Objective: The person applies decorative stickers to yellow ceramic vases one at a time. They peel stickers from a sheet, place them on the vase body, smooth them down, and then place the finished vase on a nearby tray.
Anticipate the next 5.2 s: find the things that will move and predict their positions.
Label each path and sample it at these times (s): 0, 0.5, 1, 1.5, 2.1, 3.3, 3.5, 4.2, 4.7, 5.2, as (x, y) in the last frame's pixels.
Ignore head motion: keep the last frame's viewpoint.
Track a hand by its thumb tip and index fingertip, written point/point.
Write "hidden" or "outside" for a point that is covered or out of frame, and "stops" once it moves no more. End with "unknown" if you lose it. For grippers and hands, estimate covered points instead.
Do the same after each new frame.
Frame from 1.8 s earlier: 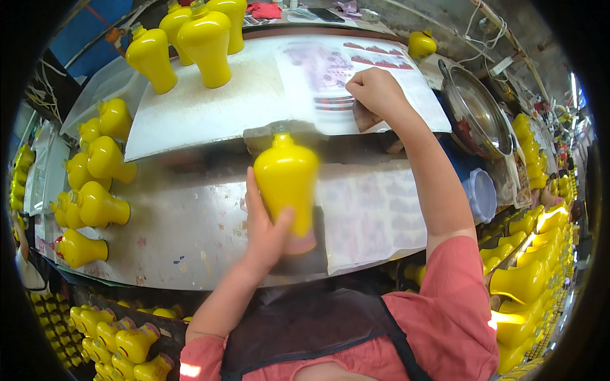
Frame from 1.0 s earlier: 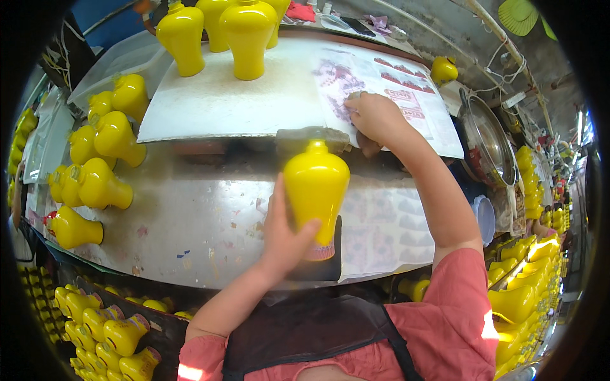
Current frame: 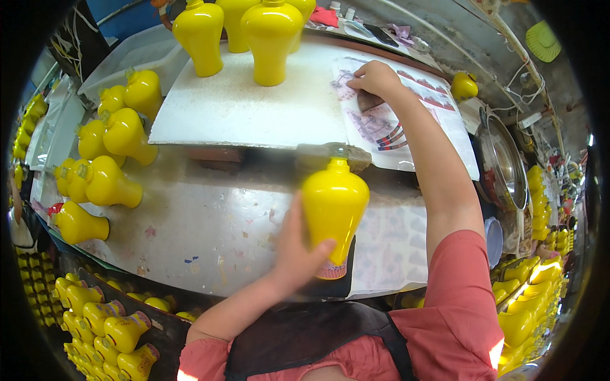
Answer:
floral decal sticker: (345, 84) (347, 86) (343, 83) (351, 90) (354, 165) (335, 277) (335, 276) (340, 280) (390, 231) (381, 251)
brown flat scraper: (368, 100) (369, 95) (365, 96) (398, 101) (429, 187) (389, 297) (388, 306) (380, 312) (421, 272) (428, 282)
left hand: (329, 241)/(299, 195) (332, 241)/(300, 195) (331, 240)/(301, 195) (301, 166)/(287, 127) (341, 160)/(341, 153) (332, 296)/(321, 245) (351, 302)/(348, 251) (327, 281)/(332, 264) (320, 204)/(300, 165) (324, 202)/(314, 168)
right hand: (354, 87)/(356, 80) (357, 76)/(353, 70) (353, 75)/(356, 73) (357, 72)/(359, 74) (384, 127)/(360, 111) (364, 264)/(363, 260) (362, 272)/(360, 269) (376, 270)/(339, 268) (409, 232)/(413, 229) (396, 249)/(400, 247)

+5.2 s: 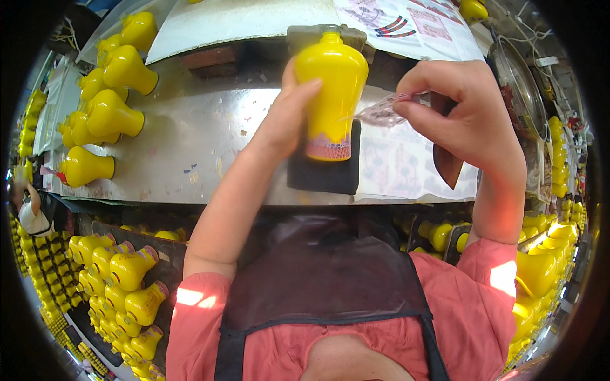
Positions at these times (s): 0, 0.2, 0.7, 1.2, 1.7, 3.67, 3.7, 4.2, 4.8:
floral decal sticker: (383, 111) (348, 109) (341, 97) (337, 98) (337, 97) (333, 93) stops
brown flat scraper: (447, 152) (410, 127) (389, 94) (381, 123) (374, 131) (365, 164) (370, 164) (377, 165) (363, 168)
left hand: (320, 80)/(310, 57) (309, 71)/(318, 54) (338, 116)/(294, 74) (325, 110)/(290, 74) (335, 123)/(319, 66) (312, 114)/(293, 75) (312, 115)/(293, 76) (310, 107)/(286, 72) (323, 110)/(287, 66)
right hand: (400, 106)/(404, 104) (362, 83)/(360, 79) (346, 53)/(351, 52) (357, 73)/(363, 55) (345, 88)/(333, 57) (341, 112)/(365, 69) (342, 112)/(364, 69) (353, 109)/(365, 77) (343, 110)/(365, 75)

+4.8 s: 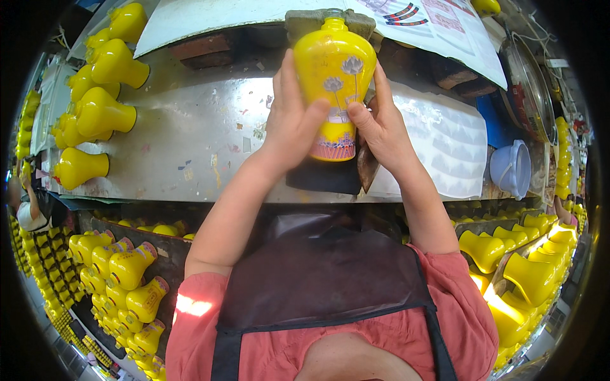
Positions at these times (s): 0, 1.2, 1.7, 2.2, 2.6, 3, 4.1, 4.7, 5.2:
brown flat scraper: (368, 166) (376, 141) (377, 138) (377, 142) (376, 140) (386, 138) (377, 123) (384, 123) (391, 125)
left hand: (326, 103)/(285, 54) (336, 103)/(333, 46) (338, 104)/(321, 45) (338, 97)/(327, 45) (335, 102)/(326, 49) (332, 96)/(293, 41) unknown
right hand: (347, 104)/(372, 65) (348, 79)/(364, 42) (353, 76)/(361, 40) (352, 84)/(362, 41) (350, 84)/(362, 40) (355, 76)/(365, 42) (336, 67)/(358, 34) (352, 82)/(338, 46) (356, 82)/(343, 40)

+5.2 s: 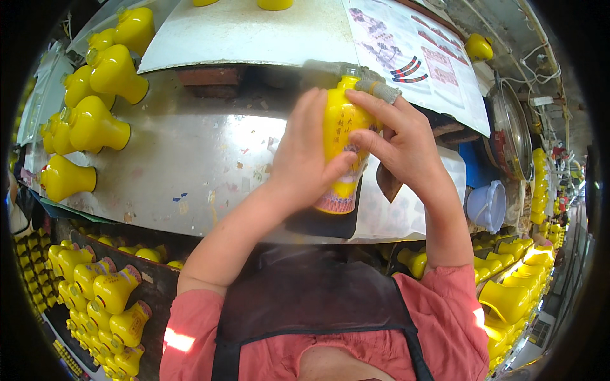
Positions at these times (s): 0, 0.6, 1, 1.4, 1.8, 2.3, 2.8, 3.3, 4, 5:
floral decal sticker: (350, 146) (348, 142) (339, 141) (337, 139) (334, 138) (337, 139) (341, 141) (341, 142) (339, 140) (330, 133)
brown flat scraper: (388, 181) (367, 93) (340, 208) (361, 197) (367, 199) (370, 197) (386, 167) (389, 149) (345, 199) (357, 171)
left hand: (349, 156)/(319, 93) (341, 147)/(308, 86) (325, 123)/(307, 87) (335, 154)/(323, 96) (325, 147)/(318, 95) (346, 162)/(326, 95) unknown
right hand: (361, 138)/(354, 97) (376, 114)/(367, 91) (362, 211)/(354, 204) (347, 160)/(363, 120) (352, 159)/(363, 121) (356, 153)/(369, 116) (363, 115)/(365, 96) (377, 94)/(371, 101) (358, 209)/(356, 209) (366, 180)/(369, 179)

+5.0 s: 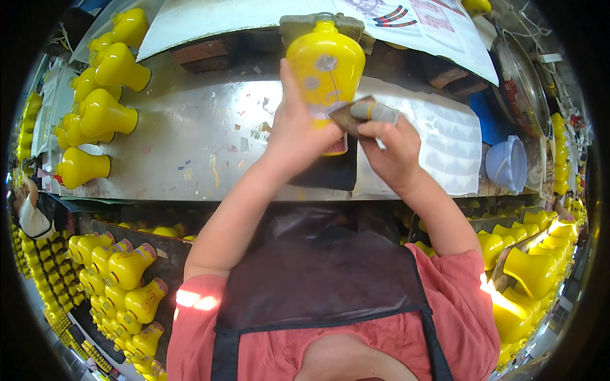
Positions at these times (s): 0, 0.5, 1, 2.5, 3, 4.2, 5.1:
floral decal sticker: (318, 83) (317, 83) (331, 83) (349, 85) (355, 87) (342, 88) (337, 92)
brown flat scraper: (351, 117) (381, 84) (368, 148) (372, 149) (324, 146) (350, 18) (354, 39)
left hand: (342, 124)/(282, 60) (328, 108)/(289, 66) (302, 97)/(292, 72) (310, 102)/(302, 72) (315, 115)/(302, 73) (325, 75)/(300, 40) (310, 42)/(317, 36)
right hand: (363, 126)/(364, 123) (383, 77)/(388, 66) (344, 101)/(360, 68) (356, 95)/(369, 66) (353, 147)/(339, 138) (349, 19)/(346, 9) (360, 36)/(364, 19)

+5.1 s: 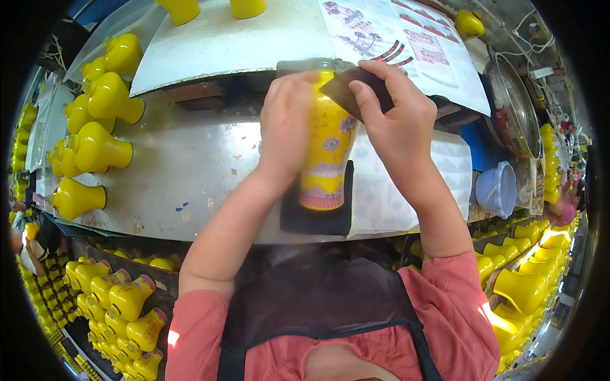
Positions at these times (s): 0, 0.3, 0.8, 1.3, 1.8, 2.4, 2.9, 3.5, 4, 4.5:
floral decal sticker: (333, 142) (331, 141) (333, 140) (334, 143) (329, 144) (325, 140) (319, 139) (318, 136) stops
brown flat scraper: (353, 91) (359, 92) (362, 78) (367, 74) (352, 96) (317, 194) (347, 123) (370, 180) (357, 189) (359, 191)
left hand: (306, 90)/(313, 80) (304, 94)/(310, 79) (329, 114)/(303, 79) (328, 90)/(319, 83) (319, 82)/(318, 80) (297, 81)/(313, 80) (303, 111)/(293, 80) (335, 158)/(273, 105) (329, 154)/(274, 106) (323, 151)/(272, 110)
right hand: (359, 88)/(363, 69) (358, 91)/(365, 69) (363, 76)/(370, 57) (369, 71)/(371, 55) (361, 90)/(364, 75) (339, 187)/(328, 180) (372, 142)/(365, 132) (363, 136)/(364, 107) (334, 150)/(359, 88) (332, 152)/(356, 95)

